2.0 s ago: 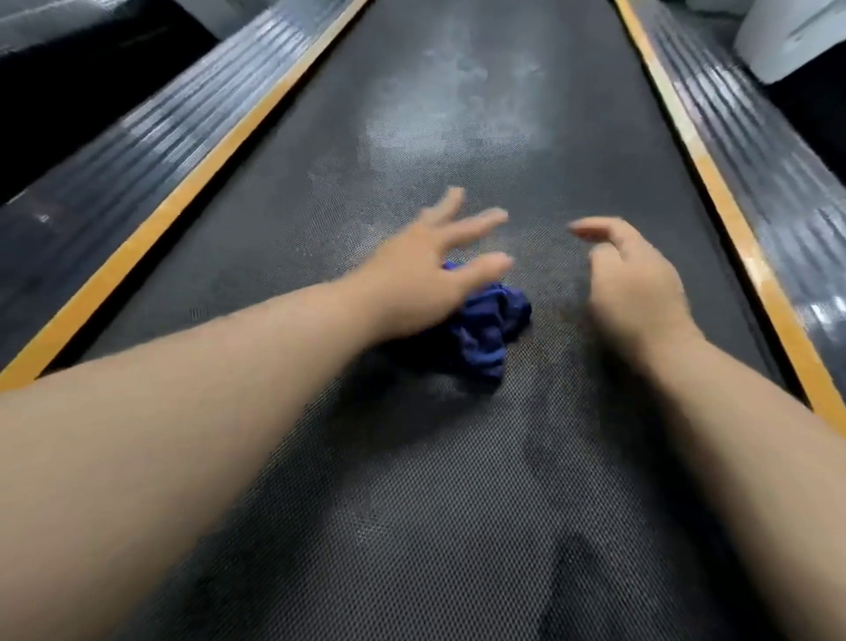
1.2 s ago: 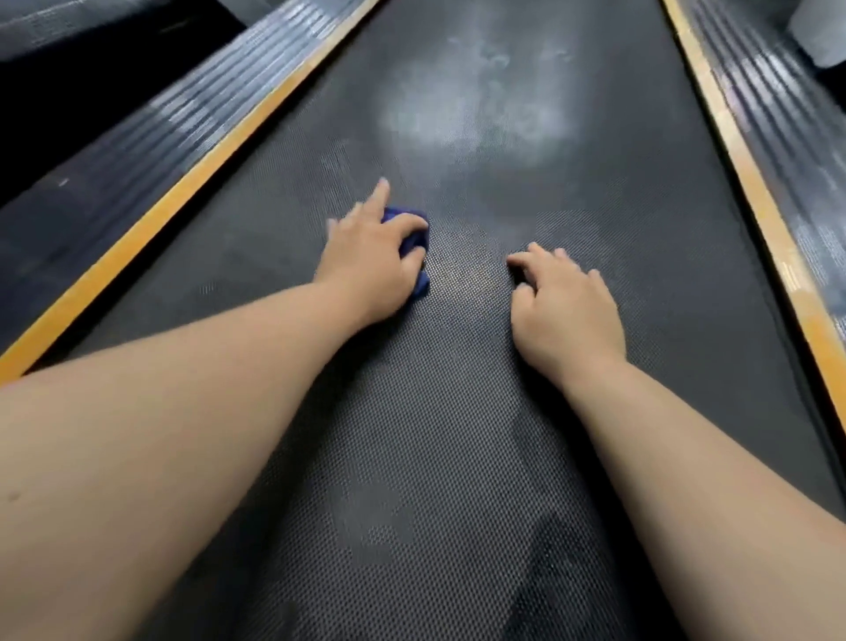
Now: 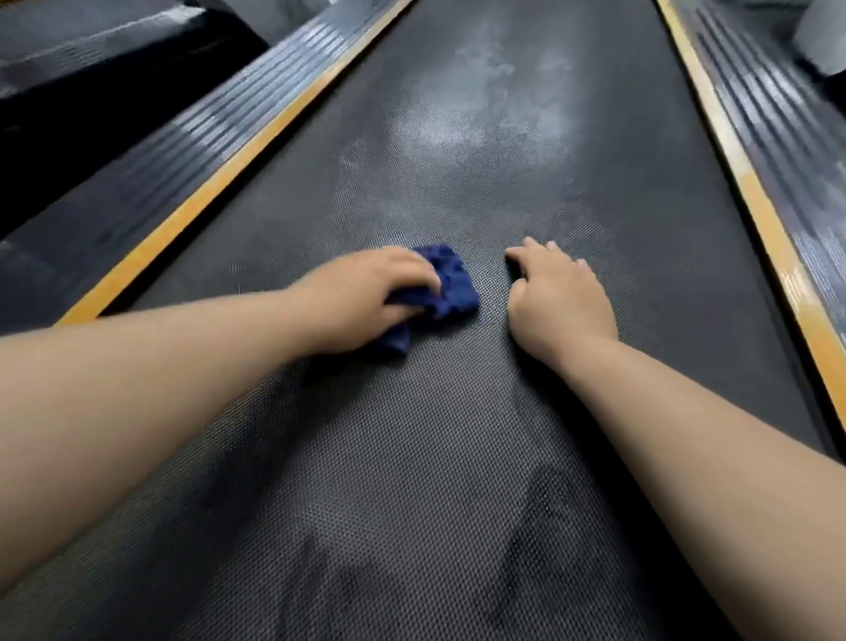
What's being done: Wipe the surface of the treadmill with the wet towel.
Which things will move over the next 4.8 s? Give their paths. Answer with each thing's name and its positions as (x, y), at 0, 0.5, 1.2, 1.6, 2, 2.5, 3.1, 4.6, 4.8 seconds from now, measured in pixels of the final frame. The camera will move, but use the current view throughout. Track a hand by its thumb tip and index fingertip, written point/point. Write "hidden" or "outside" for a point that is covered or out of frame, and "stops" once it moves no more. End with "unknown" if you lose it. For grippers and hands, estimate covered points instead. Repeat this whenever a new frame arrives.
blue towel: (431, 293) (372, 256) (364, 248) (348, 217) (337, 221) (339, 225) (303, 264) (208, 286) (241, 220)
left hand: (422, 307)/(436, 292) (378, 266)/(382, 238) (366, 265)/(382, 241) (358, 215)/(364, 202) (346, 218)/(350, 202) (348, 222)/(351, 203) (345, 198)/(346, 179) (115, 233)/(155, 204) (112, 230)/(153, 199)
right hand: (527, 278)/(510, 244) (507, 279)/(491, 261) (438, 281)/(421, 262) (429, 289)/(417, 256) (428, 290)/(417, 256) (430, 290)/(418, 256) (410, 264)/(418, 229) (212, 305)/(201, 284) (245, 220)/(240, 208)

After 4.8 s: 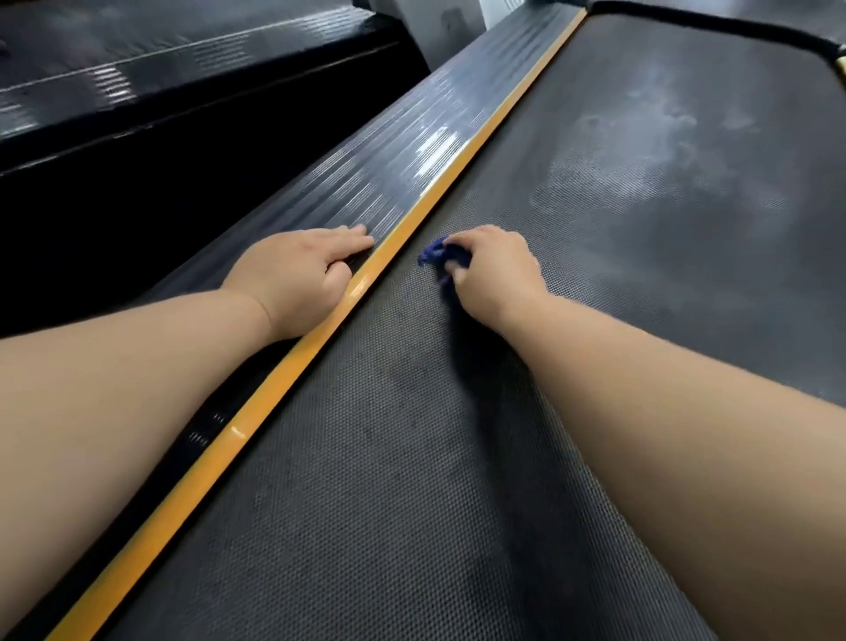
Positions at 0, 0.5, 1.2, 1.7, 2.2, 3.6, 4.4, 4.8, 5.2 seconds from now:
blue towel: (448, 256) (433, 253) (386, 304) (386, 318) (339, 365) (372, 353) (343, 358) (316, 417) (333, 501)
left hand: (342, 253)/(377, 224) (336, 254)/(375, 224) (327, 250)/(369, 228) (285, 307)/(321, 284) (229, 378)/(273, 343) (234, 380)/(273, 344) (237, 386)/(274, 347) (238, 385)/(276, 347) (229, 381)/(271, 343)
right hand: (450, 256)/(441, 241) (430, 259)/(428, 236) (370, 321)/(366, 301) (376, 333)/(361, 303) (341, 378)/(321, 350) (363, 373)/(385, 334) (360, 366)/(330, 327) (326, 419)/(314, 397) (319, 529)/(324, 475)

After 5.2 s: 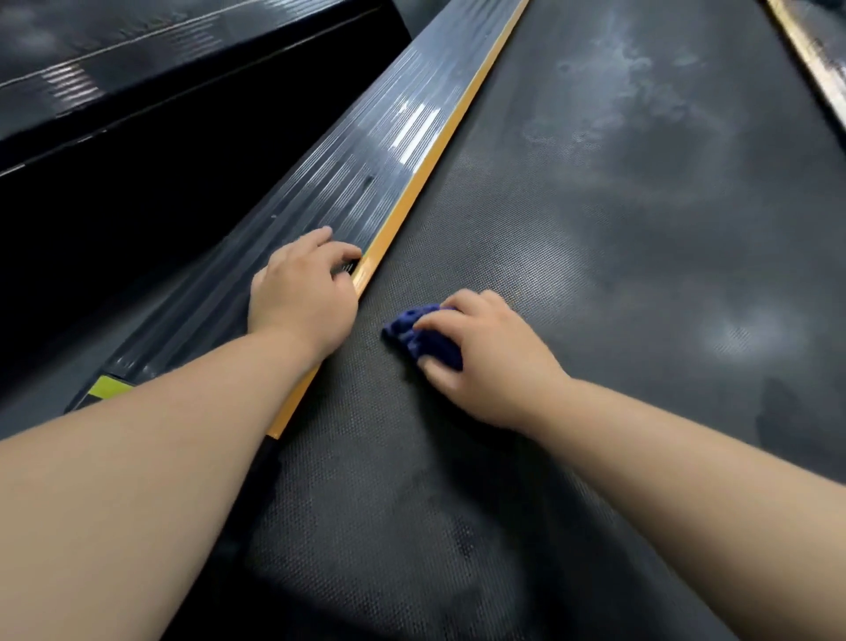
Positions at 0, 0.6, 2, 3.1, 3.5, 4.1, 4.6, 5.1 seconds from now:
blue towel: (424, 336) (488, 282) (583, 301) (646, 301) (670, 276) (685, 303) (700, 305) (722, 351)
left hand: (337, 264)/(357, 240) (447, 330)/(439, 285) (517, 345)/(490, 349) (547, 331)/(535, 305) (594, 340)/(579, 293) (609, 342)/(586, 290) (626, 377)/(612, 310) (634, 389)/(615, 315)
right hand: (420, 351)/(413, 323) (491, 283)/(480, 266) (589, 312)/(568, 290) (661, 322)/(630, 293) (689, 291)/(666, 260) (700, 343)/(660, 318) (705, 330)/(680, 293) (737, 364)/(716, 344)

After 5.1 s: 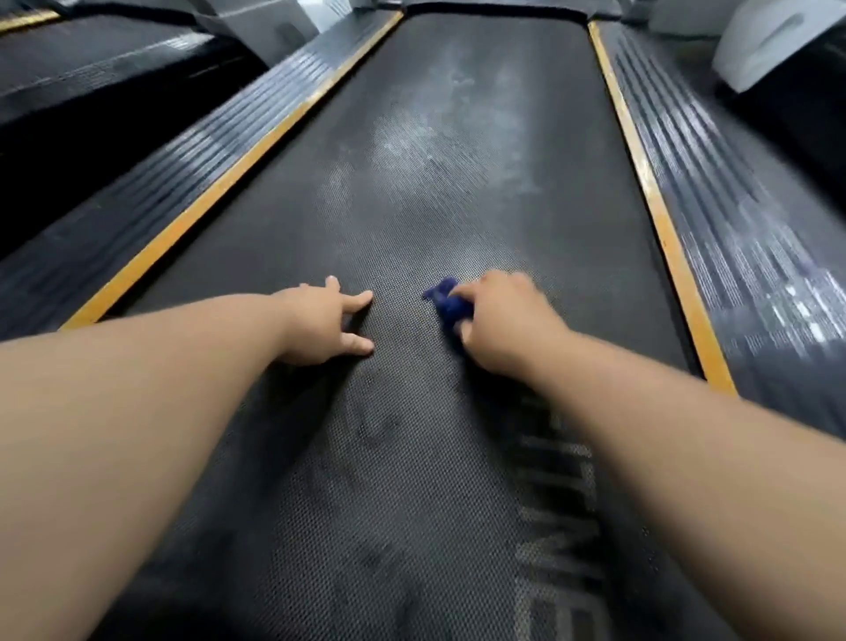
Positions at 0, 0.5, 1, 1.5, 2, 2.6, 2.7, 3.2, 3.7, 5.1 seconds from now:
blue towel: (449, 304) (484, 297) (500, 306) (534, 305) (582, 297) (588, 287) (609, 290) (638, 296) (662, 294) (674, 296)
left hand: (375, 347)/(372, 288) (409, 348)/(382, 283) (444, 353)/(443, 298) (445, 353)/(444, 299) (621, 344)/(600, 244) (615, 310)/(603, 275) (638, 304)/(616, 279) (649, 301)/(636, 277) (663, 300)/(653, 278) (654, 303)/(700, 272)
right hand: (452, 312)/(450, 300) (481, 299)/(480, 291) (507, 311)/(491, 301) (541, 317)/(527, 311) (716, 340)/(725, 303) (726, 332)/(718, 299) (730, 332)/(715, 300) (744, 333)/(722, 304) stops

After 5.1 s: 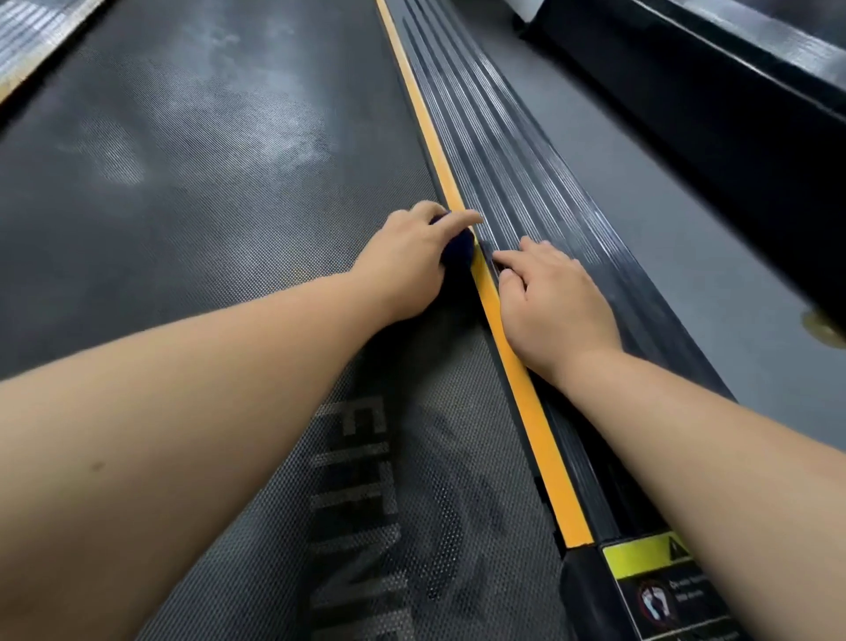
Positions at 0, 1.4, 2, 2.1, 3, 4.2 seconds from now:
blue towel: (456, 244) (464, 327) (480, 358) (498, 450) (410, 357) (505, 530)
left hand: (440, 256)/(473, 214) (462, 334)/(467, 307) (477, 378)/(491, 345) (501, 482)/(524, 443) (407, 382)/(424, 356) (485, 615)/(511, 582)
right hand: (508, 265)/(491, 244) (576, 367)/(544, 323) (572, 361)/(546, 324) (573, 367)/(544, 338) (580, 421)/(551, 364) (599, 444)/(541, 393)

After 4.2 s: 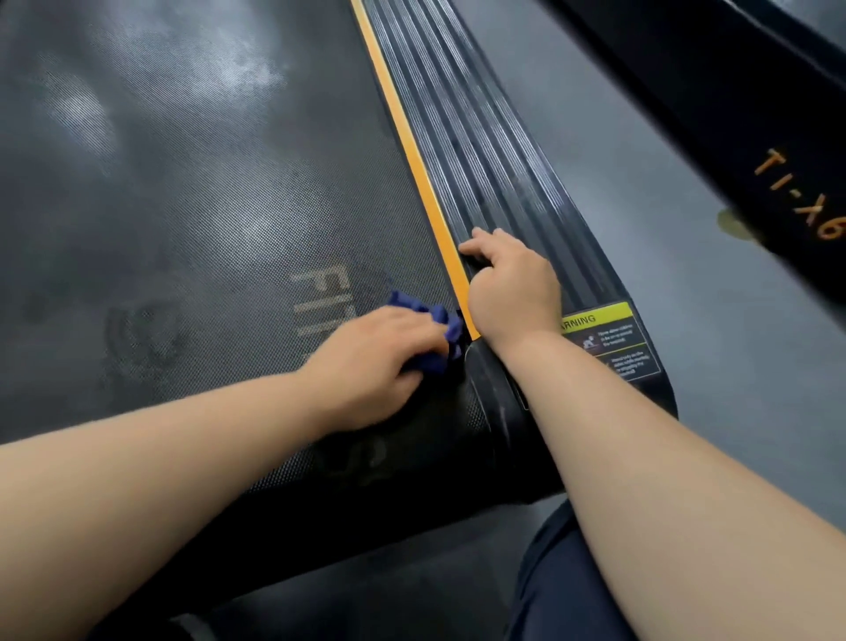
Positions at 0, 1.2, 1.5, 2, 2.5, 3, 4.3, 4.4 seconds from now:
blue towel: (430, 330) (352, 356) (351, 384) (397, 345) (391, 326) (377, 340) (390, 413) (383, 407)
left hand: (415, 373)/(435, 363) (267, 366)/(261, 300) (269, 370)/(262, 301) (271, 374)/(263, 305) (267, 375)/(262, 301) (266, 374)/(261, 300) (268, 375)/(242, 297) (257, 387)/(236, 306)
right hand: (494, 273)/(459, 248) (349, 360)/(365, 341) (366, 405)/(348, 373) (409, 341)/(384, 319) (406, 321)/(380, 305) (395, 341)/(367, 326) (403, 442)/(380, 399) (403, 431)/(376, 396)

